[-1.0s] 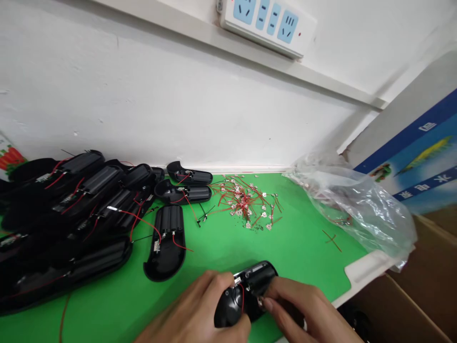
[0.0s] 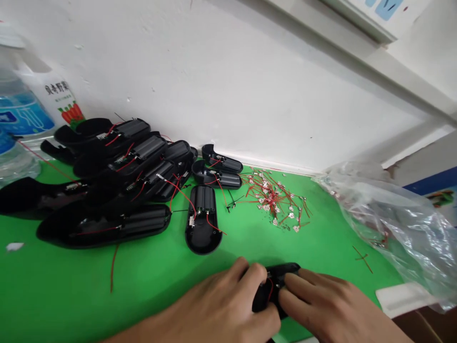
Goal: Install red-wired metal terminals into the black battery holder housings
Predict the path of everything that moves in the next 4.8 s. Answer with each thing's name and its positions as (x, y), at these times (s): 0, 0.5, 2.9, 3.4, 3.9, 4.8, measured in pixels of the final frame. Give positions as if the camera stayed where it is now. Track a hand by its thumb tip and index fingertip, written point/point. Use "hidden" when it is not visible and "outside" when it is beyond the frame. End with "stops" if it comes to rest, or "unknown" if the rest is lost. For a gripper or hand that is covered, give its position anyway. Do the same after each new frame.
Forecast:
left hand: (258, 323)/(270, 315) (261, 322)/(267, 315) (254, 334)/(261, 316) (251, 332)/(259, 321) (248, 327)/(259, 317) (246, 321)/(256, 311)

